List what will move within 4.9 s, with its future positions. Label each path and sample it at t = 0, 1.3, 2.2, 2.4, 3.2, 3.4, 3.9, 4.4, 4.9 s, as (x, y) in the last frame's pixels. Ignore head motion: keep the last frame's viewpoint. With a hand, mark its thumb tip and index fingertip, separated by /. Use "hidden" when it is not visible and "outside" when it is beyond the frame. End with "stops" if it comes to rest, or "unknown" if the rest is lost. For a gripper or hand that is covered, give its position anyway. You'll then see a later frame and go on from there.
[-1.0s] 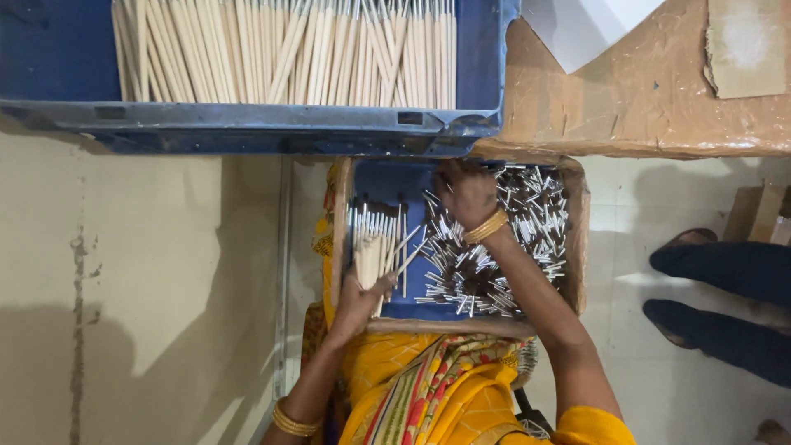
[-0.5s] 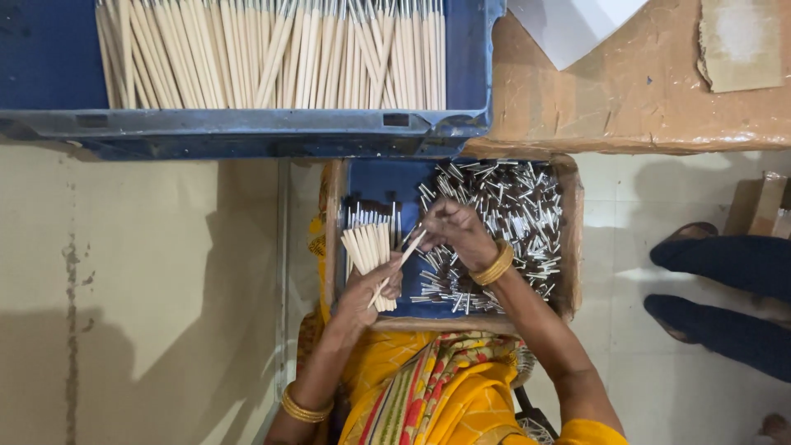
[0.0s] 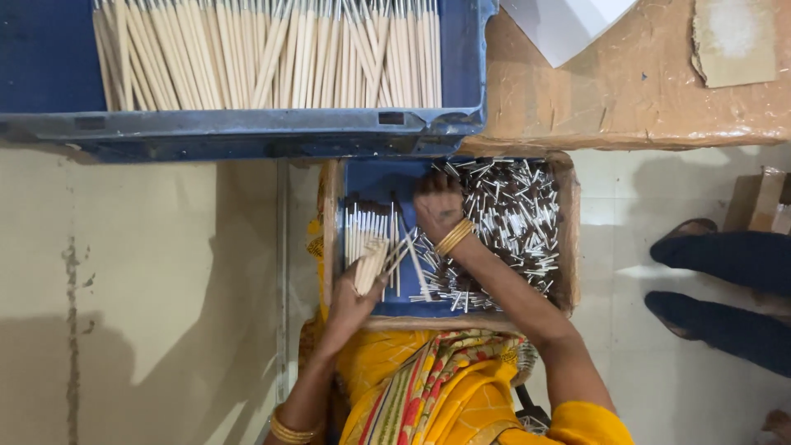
bundle of wooden brush handles: (371, 266) (376, 263) (375, 250) (394, 264) (380, 247) (379, 248) (379, 245) (391, 262) (375, 249)
left hand: (385, 277)/(383, 267) (387, 273)/(384, 263) (407, 261)/(402, 254) (395, 270)/(391, 259) (393, 255)/(384, 235) (392, 257)/(386, 237) (405, 252)/(410, 245) (398, 267)/(394, 255) (399, 260)/(399, 252)
right hand: (418, 203)/(426, 194) (409, 200)/(413, 186) (425, 227)/(426, 227) (424, 224)/(423, 226) (440, 171)/(438, 162) (437, 172)/(435, 156) (448, 203)/(445, 205) (426, 206)/(429, 208) (443, 183)/(447, 174)

